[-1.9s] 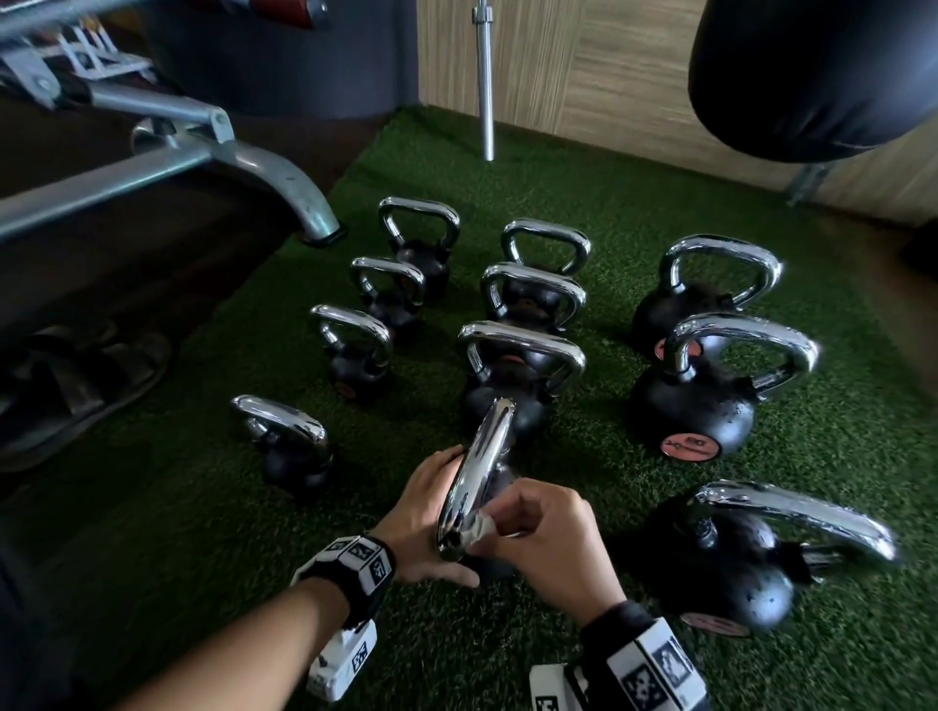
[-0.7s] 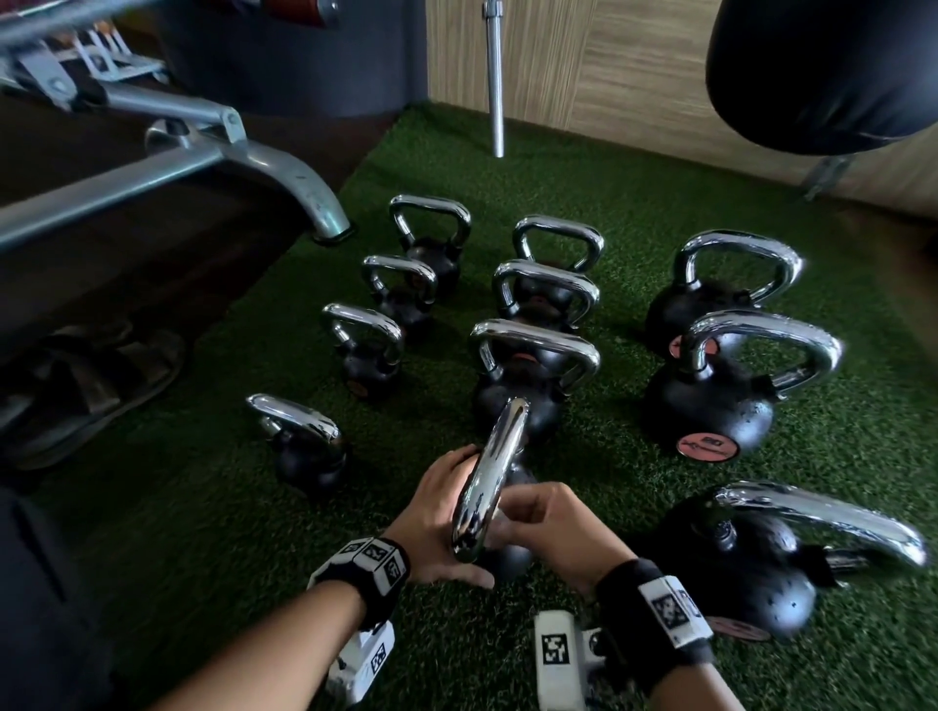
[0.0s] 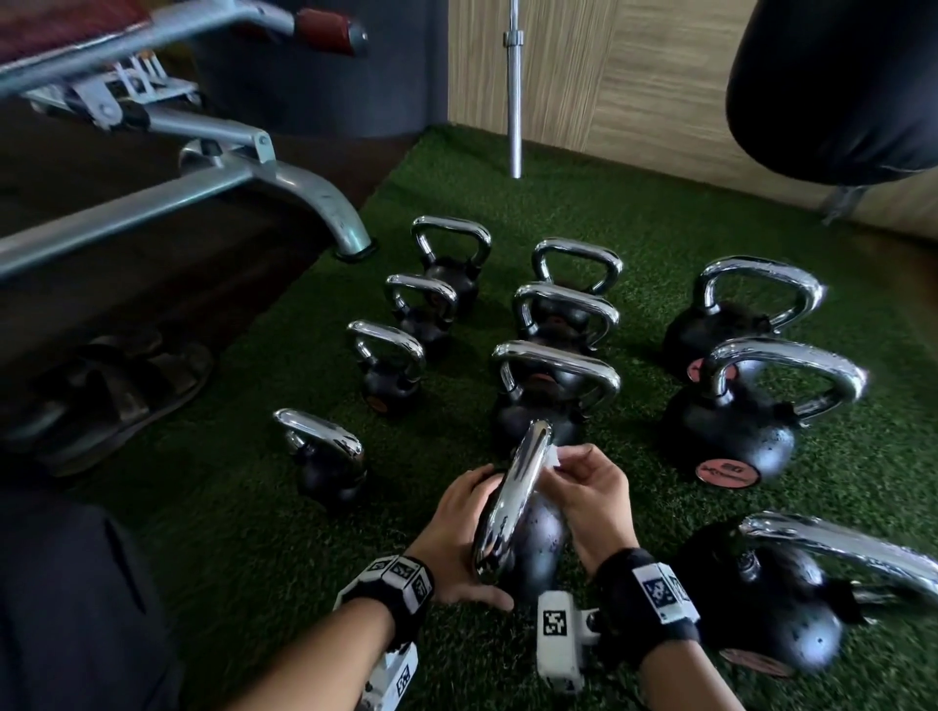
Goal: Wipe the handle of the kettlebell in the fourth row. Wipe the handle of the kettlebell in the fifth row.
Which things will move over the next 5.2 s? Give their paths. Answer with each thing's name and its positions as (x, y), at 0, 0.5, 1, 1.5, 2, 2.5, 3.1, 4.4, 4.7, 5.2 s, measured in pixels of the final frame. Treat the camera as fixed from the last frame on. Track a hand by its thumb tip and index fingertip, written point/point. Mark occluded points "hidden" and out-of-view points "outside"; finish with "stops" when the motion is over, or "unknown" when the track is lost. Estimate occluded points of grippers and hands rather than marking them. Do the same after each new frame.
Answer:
white wipe: (551, 457) (552, 455) (553, 453) (554, 450) (590, 477) (603, 521) outside (937, 559) outside (918, 625)
black kettlebell with chrome handle: (791, 592) (791, 592) (791, 592) (791, 592) (791, 592) (791, 592) (791, 592) (797, 593) (814, 594) (808, 595)
left hand: (518, 602)/(503, 470) (516, 601)/(500, 469) (510, 611)/(501, 474) (517, 560)/(517, 448) (483, 539)/(530, 450) (457, 499)/(477, 455) (738, 573)/(713, 467) (749, 536)/(712, 557) (757, 534)/(712, 553) (753, 551)/(712, 548)
right hand: (531, 472)/(549, 460) (539, 450)/(557, 447) (550, 472)/(552, 402) (551, 463)/(528, 416) (589, 492)/(567, 456) (591, 512)/(579, 502) (923, 543)/outside outside outside (922, 617)/(904, 605)

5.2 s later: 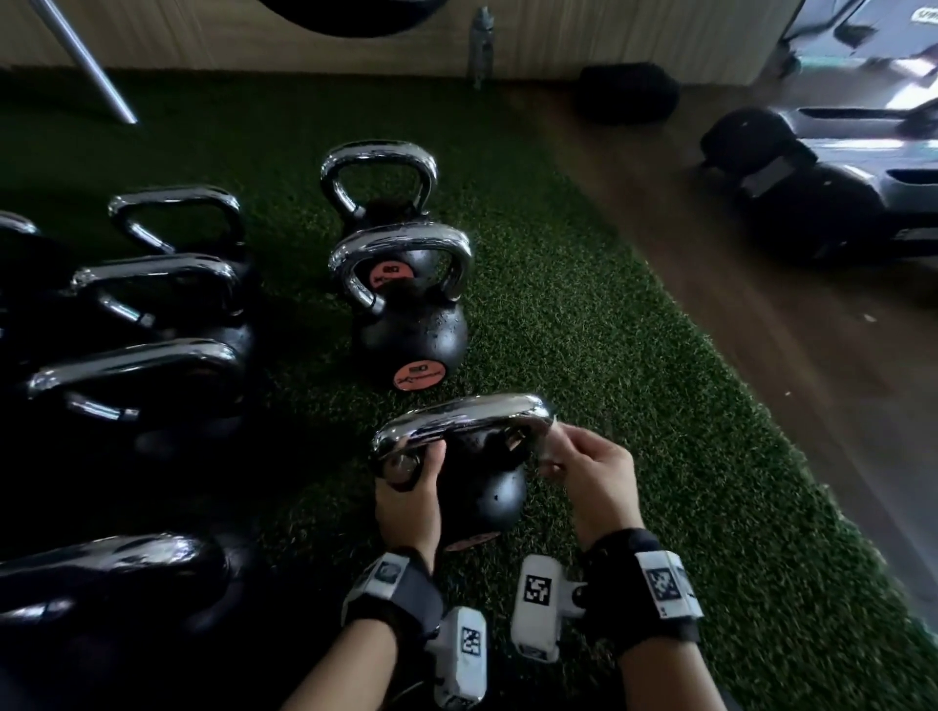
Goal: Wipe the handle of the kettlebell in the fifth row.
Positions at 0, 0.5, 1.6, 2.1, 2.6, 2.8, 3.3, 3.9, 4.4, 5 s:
white wipe: (554, 437) (518, 372) (451, 364) (488, 410) (370, 433) (369, 446) (379, 483) (433, 415) (432, 378) (440, 375)
left hand: (435, 446)/(415, 459) (365, 368)/(395, 335) (437, 358)/(442, 331) (493, 413)/(489, 386) (363, 430)/(360, 419) (356, 446)/(354, 432) (399, 478)/(393, 465) (435, 393)/(428, 388) (436, 377)/(429, 361) (441, 381)/(436, 367)
right hand: (553, 429)/(544, 425) (527, 391)/(530, 356) (503, 470)/(508, 439) (497, 464)/(507, 433) (496, 463)/(508, 439) (494, 462)/(508, 435) (496, 467)/(504, 431) (524, 499)/(488, 511) (473, 490)/(484, 426) (473, 492)/(483, 430)

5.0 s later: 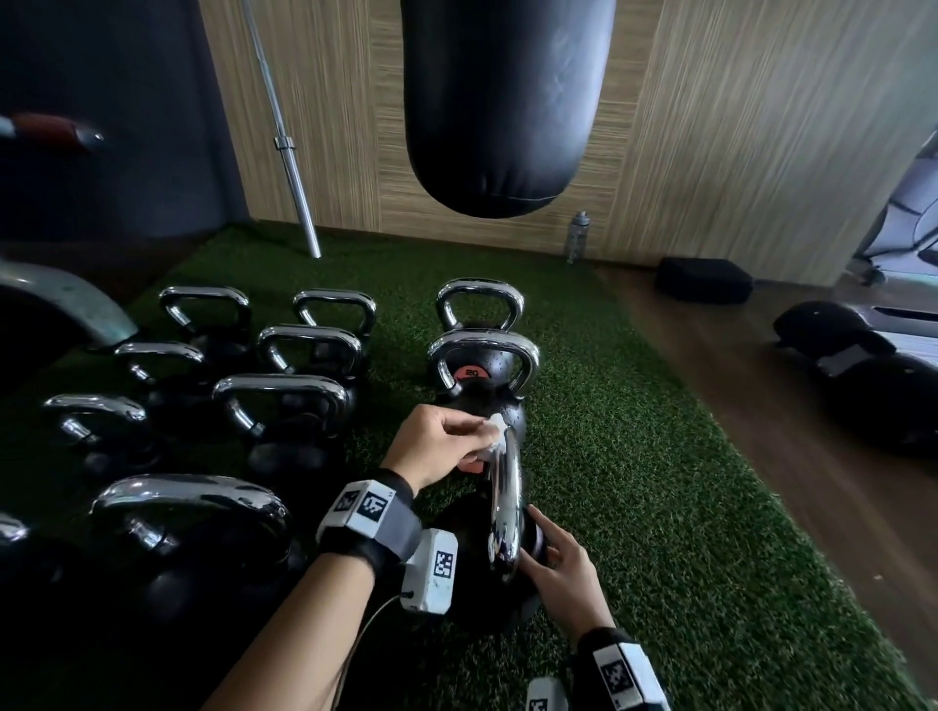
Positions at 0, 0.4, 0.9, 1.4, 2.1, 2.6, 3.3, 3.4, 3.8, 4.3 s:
white wipe: (494, 434) (488, 472) (480, 548) (471, 540) (521, 463) (557, 472) (522, 472) (526, 456) (528, 437) (502, 485)
left hand: (494, 437)/(492, 428) (493, 466)/(488, 470) (483, 563)/(484, 536) (475, 553)/(478, 521) (469, 498)/(505, 456) (523, 578)/(479, 491) (502, 605)/(490, 501) (503, 602)/(489, 498) (500, 604)/(482, 499) (503, 602)/(492, 493)
right hand: (502, 551)/(521, 504) (499, 551)/(522, 505) (501, 552)/(518, 505) (533, 506)/(549, 472) (521, 481)/(533, 464) (561, 479)/(572, 456) (513, 477)/(520, 473) (515, 464)/(526, 459) (525, 454)/(532, 428) (513, 495)/(504, 471)

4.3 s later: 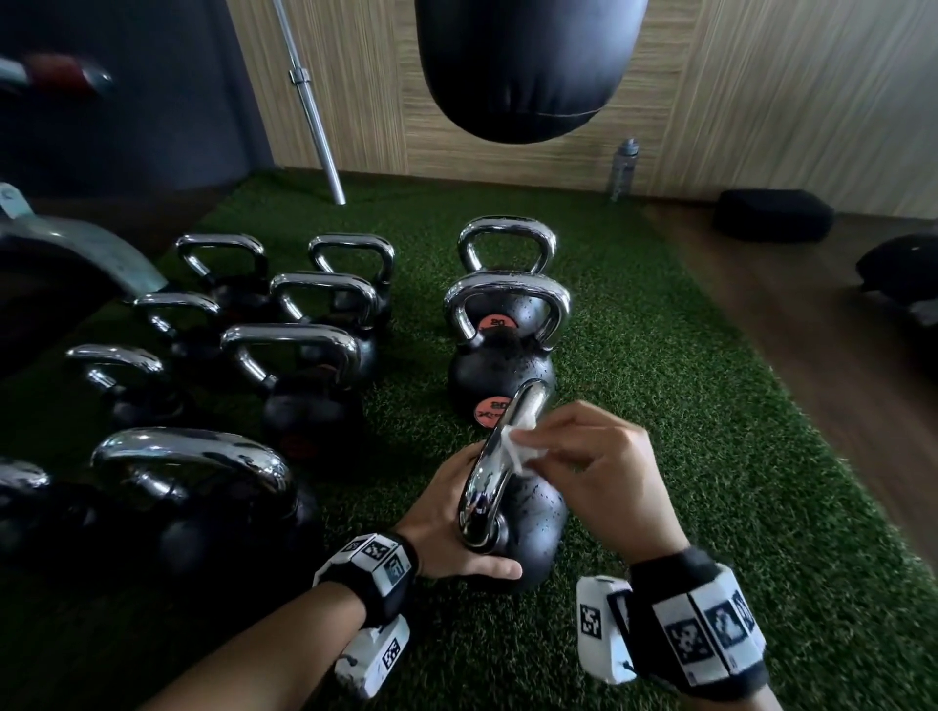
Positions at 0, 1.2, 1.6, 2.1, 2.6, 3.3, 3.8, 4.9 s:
white wipe: (517, 447) (497, 539) (508, 512) (523, 478) (538, 444) (551, 412) hidden (571, 419)
left hand: (520, 568)/(510, 453) (513, 575)/(487, 452) (522, 570)/(516, 446) (517, 574)/(513, 448) (519, 570)/(512, 457) (523, 574)/(509, 444) (508, 577)/(508, 444) (472, 488)/(526, 385)
right hand: (531, 458)/(519, 431) (493, 546)/(504, 531) (499, 513)/(484, 516) (506, 479)/(489, 464) (517, 464)/(528, 450) (541, 425)/(550, 425) (530, 433)/(536, 435) (574, 430)/(544, 395)

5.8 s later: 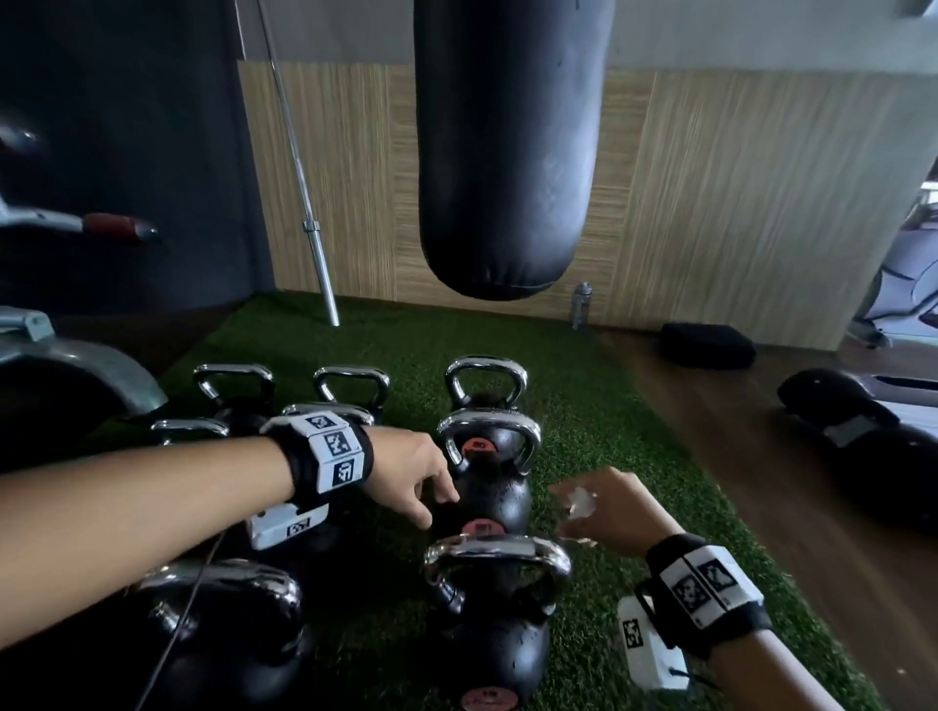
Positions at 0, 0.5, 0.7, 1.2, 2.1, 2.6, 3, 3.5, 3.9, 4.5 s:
white wipe: (580, 504) (540, 393) (526, 394) (528, 389) (506, 391) (511, 413) (534, 423) (544, 446) (533, 474) (498, 389)
black kettlebell with chrome handle: (485, 475) (485, 475) (485, 475) (485, 472) (490, 479) (487, 484) (488, 480) (490, 481) (488, 478) (479, 422)
left hand: (432, 525)/(459, 498) (415, 384)/(431, 377) (417, 450)/(413, 413) (482, 462)/(463, 477) (475, 461)/(464, 483) (474, 462)/(463, 485) (474, 458)/(465, 479) (476, 454)/(466, 476) (481, 452)/(472, 468) (458, 371)/(470, 369)
right hand: (560, 533)/(549, 493) (525, 413)/(521, 392) (517, 406)/(507, 386) (523, 402)/(514, 381) (514, 395)/(500, 382) (510, 410)/(502, 403) (540, 420)/(529, 409) (545, 450)/(539, 435) (539, 474)/(534, 461) (505, 396)/(500, 380)

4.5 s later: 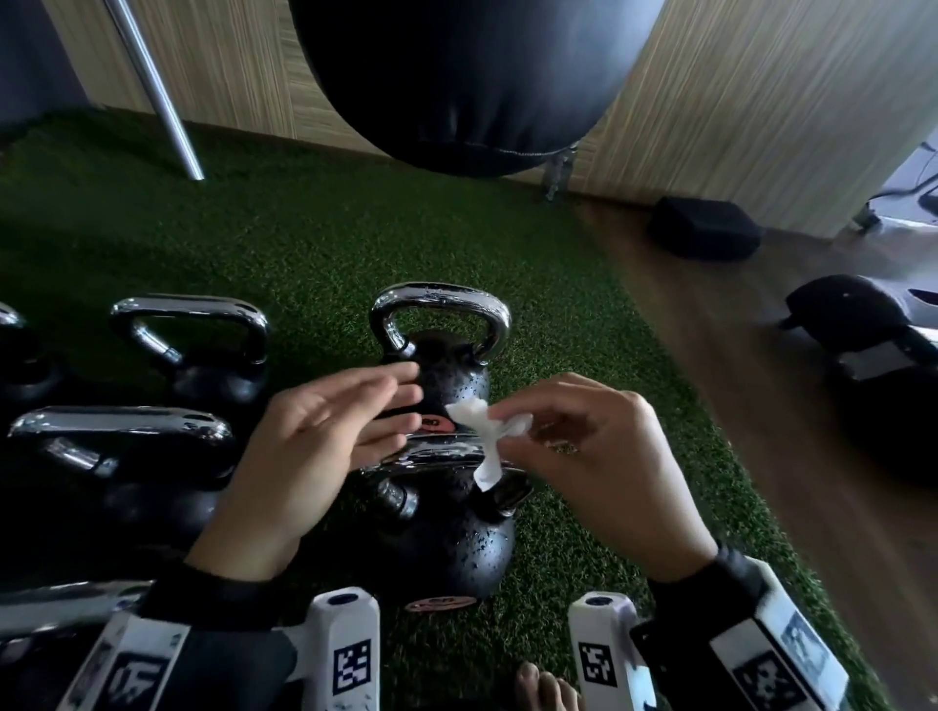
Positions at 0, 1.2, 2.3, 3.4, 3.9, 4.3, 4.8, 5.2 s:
white wipe: (485, 434) (450, 435) hidden (429, 417) (434, 420) (439, 424) (437, 472) (431, 539)
black kettlebell with chrome handle: (446, 528) (467, 521) (450, 520) (449, 503) stops
left hand: (391, 388)/(419, 373) (439, 448)/(440, 414) (379, 505)/(384, 489) (432, 410)/(427, 434) (444, 442)/(449, 432) (440, 427)/(445, 413) (436, 480)/(439, 477) (433, 559)/(440, 540)
right hand: (500, 448)/(492, 416) (483, 510)/(501, 495) (491, 527)/(500, 495) (445, 517)/(465, 458) stops

